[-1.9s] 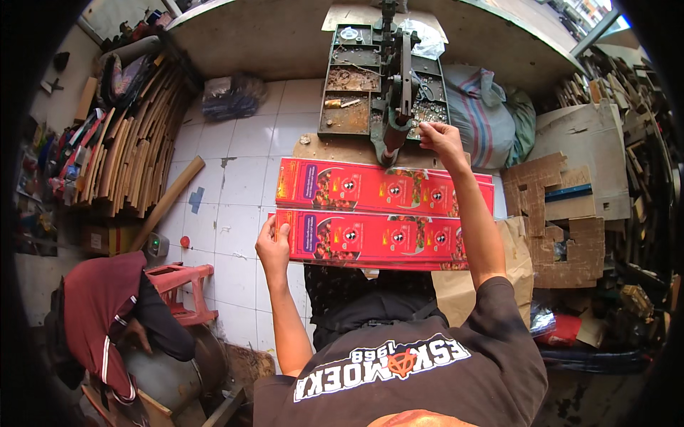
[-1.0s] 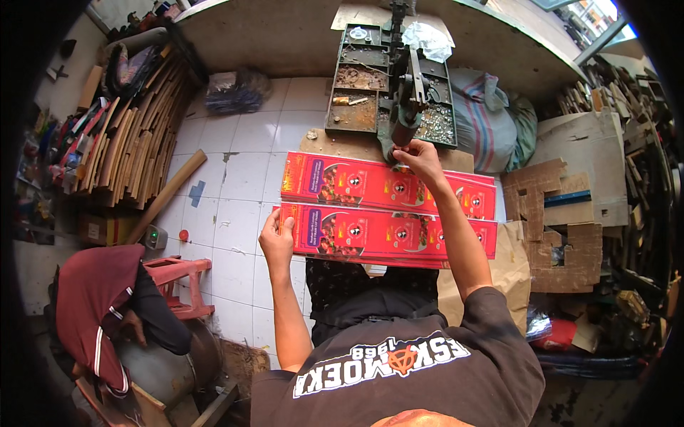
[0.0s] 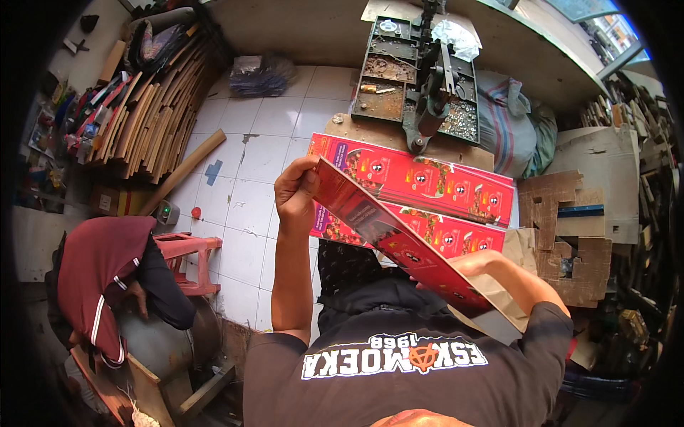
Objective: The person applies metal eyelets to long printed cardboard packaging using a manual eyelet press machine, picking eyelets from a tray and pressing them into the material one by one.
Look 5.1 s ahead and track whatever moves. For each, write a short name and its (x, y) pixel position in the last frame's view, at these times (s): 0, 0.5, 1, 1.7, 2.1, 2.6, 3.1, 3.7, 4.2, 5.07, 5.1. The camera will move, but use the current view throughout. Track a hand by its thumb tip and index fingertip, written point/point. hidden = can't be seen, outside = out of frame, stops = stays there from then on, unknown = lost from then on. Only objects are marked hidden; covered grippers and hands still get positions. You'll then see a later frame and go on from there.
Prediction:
long red printed cardboard strip: (404, 243) (428, 247) (440, 234) (444, 227) (444, 224) (442, 225) (420, 246) (413, 240) stops
left hand: (308, 174)/(313, 159) (368, 172)/(378, 155) (399, 174)/(397, 158) (399, 166)/(393, 147) (399, 164)/(393, 147) (397, 163)/(390, 145) (368, 190)/(358, 172) stops
right hand: (434, 285)/(414, 279) (447, 266)/(443, 249) (461, 250)/(474, 228) (462, 238)/(474, 218) (461, 238)/(473, 218) (459, 238)/(472, 216) (463, 206)/(461, 200) (452, 119)/(448, 120) (429, 141)/(435, 140) (425, 146)/(429, 139) (424, 147)/(428, 139)

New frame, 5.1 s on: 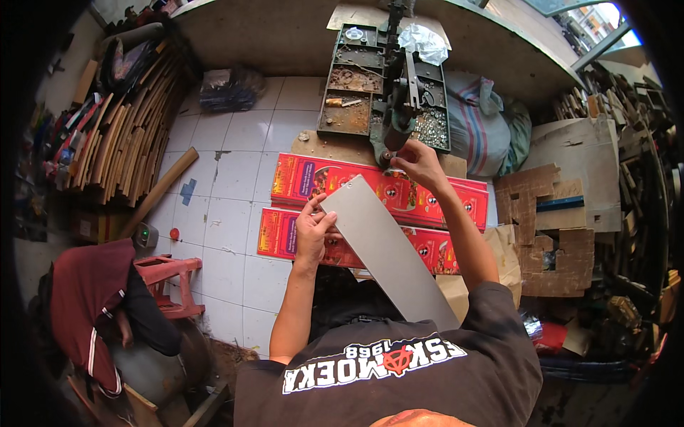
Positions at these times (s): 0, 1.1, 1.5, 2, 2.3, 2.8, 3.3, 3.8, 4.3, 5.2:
long red printed cardboard strip: (387, 253) (426, 225) (426, 223) (425, 223) (423, 224) (425, 239) (415, 226) (429, 217) (429, 217) (414, 242)
left hand: (335, 213)/(325, 195) (387, 173)/(379, 156) (386, 173)/(379, 157) (386, 172)/(378, 157) (384, 170)/(377, 154) (379, 194)/(371, 168) (318, 185)/(339, 165) (326, 189)/(333, 171) (325, 190)/(320, 178) (304, 224)/(300, 223)
right hand: (394, 159)/(397, 150) (442, 240)/(447, 216) (442, 239)/(448, 215) (440, 239)/(446, 215) (439, 239)/(446, 216) (456, 284)/(437, 254) (439, 285)/(453, 229) (450, 265)/(466, 216) (444, 260)/(457, 217) (429, 270)/(422, 233)

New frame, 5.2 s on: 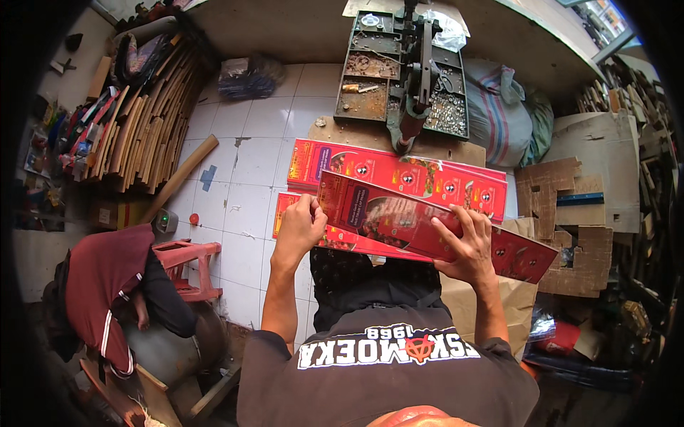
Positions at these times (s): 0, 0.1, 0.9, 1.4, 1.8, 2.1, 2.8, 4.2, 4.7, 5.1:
long red printed cardboard strip: (427, 230) (427, 230) (397, 181) stops
long red printed cardboard strip: (369, 243) (369, 243) (369, 243) (369, 243) (391, 233) stops
small metal eyelet: hidden hidden hidden hidden hidden hidden hidden (451, 110) (417, 140) (409, 141)
left hand: (319, 209)/(315, 208) (315, 212)/(311, 210) (291, 200)/(273, 187) (304, 177)/(285, 164) (286, 200)/(280, 199) (287, 199)/(284, 203) (289, 191)/(273, 180) (300, 187)/(285, 179) stops
right hand: (443, 259)/(436, 221) (439, 257)/(431, 218) (486, 206)/(510, 190) (486, 209)/(507, 198) (490, 229)/(490, 225) (491, 227)/(488, 226) (492, 219)/(503, 216) (452, 107)/(453, 106) (416, 138)/(413, 137) (411, 143)/(413, 140)

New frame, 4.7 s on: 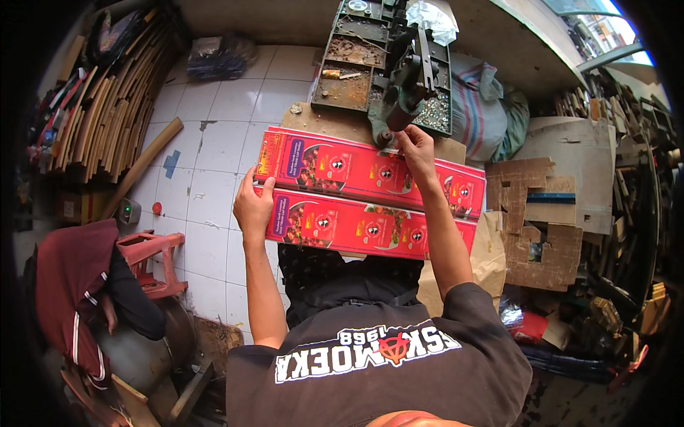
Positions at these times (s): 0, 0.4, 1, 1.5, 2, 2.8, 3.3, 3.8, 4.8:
long red printed cardboard strip: (369, 228) (369, 228) (362, 229) (363, 227) (380, 233) (410, 235) (410, 217) (411, 217) (376, 241)
left hand: (270, 179)/(254, 169) (271, 178)/(254, 167) (246, 208)/(240, 201) (242, 205)/(237, 202) (198, 225)/(200, 189) (371, 172)/(365, 154) (366, 157)/(369, 150) (368, 157)/(370, 151) (314, 193)/(316, 180)
right hand: (395, 131)/(392, 129) (390, 135)/(392, 132) (466, 234)/(480, 228) (469, 235)/(476, 234) (538, 269)/(527, 260) (432, 256)/(437, 232) (434, 233)/(438, 212) (434, 232)/(439, 212) (430, 126)/(432, 119)

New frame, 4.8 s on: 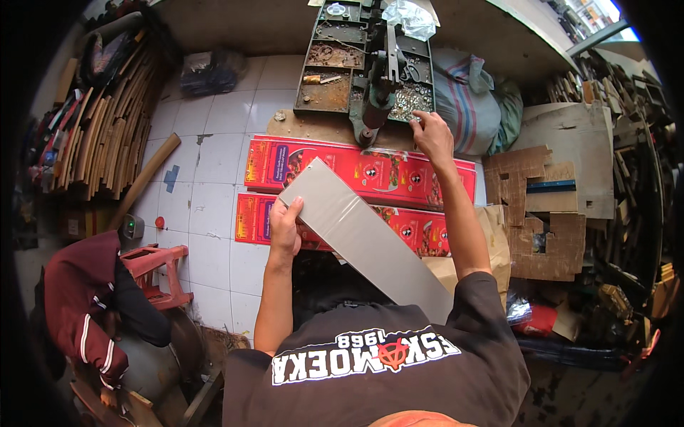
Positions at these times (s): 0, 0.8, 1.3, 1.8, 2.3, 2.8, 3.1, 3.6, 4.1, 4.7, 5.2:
long red printed cardboard strip: (366, 240) (365, 238) (365, 239) (366, 240) (365, 241) (365, 240) (366, 242) (366, 240) (397, 229) (410, 211) (408, 210)
small metal eyelet: hidden hidden hidden (406, 101) (391, 119) (371, 131) (366, 133) (366, 134) (366, 134) hidden hidden
left hand: (300, 196)/(302, 184) (299, 202)/(303, 190) (301, 202)/(305, 190) (301, 203)/(306, 192) (299, 204)/(303, 192) (298, 203)/(302, 191) (299, 204)/(302, 194) (302, 202)/(306, 189) (352, 171)/(354, 165) (368, 155)/(369, 151) (368, 156)/(369, 150)
right hand: (414, 121)/(417, 114) (410, 105)/(411, 102) (398, 106)/(403, 99) (408, 101)/(407, 97) (389, 115)/(389, 113) (373, 132)/(373, 125) (369, 130)/(373, 127) (377, 139)/(382, 128) (418, 241)/(424, 215) (427, 222)/(435, 200) (427, 222)/(435, 201)

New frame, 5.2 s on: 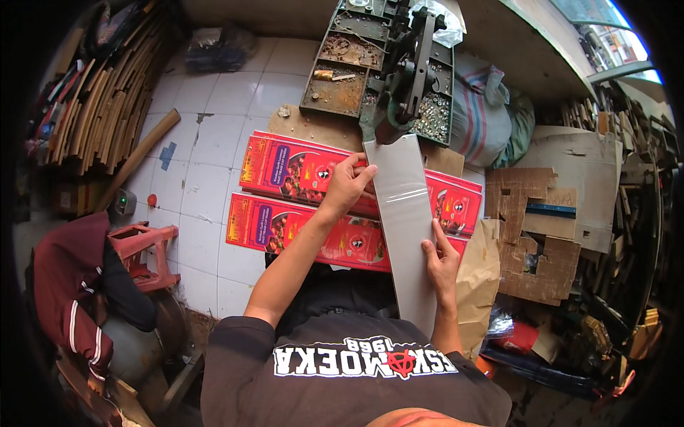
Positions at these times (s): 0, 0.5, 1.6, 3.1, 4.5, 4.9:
long red printed cardboard strip: (408, 227) (411, 242) (416, 234) (415, 238) (383, 253) (410, 244)
left hand: (373, 166)/(375, 159) (374, 186)/(376, 177) (279, 216)/(300, 193) (295, 202)/(305, 203) (312, 201)/(322, 188) (363, 165)/(372, 165)
right hand: (426, 241)/(436, 219) (428, 265)/(423, 250) (433, 275)/(458, 238) (434, 274)/(448, 245) (417, 310)/(397, 279) (429, 264)/(422, 252)

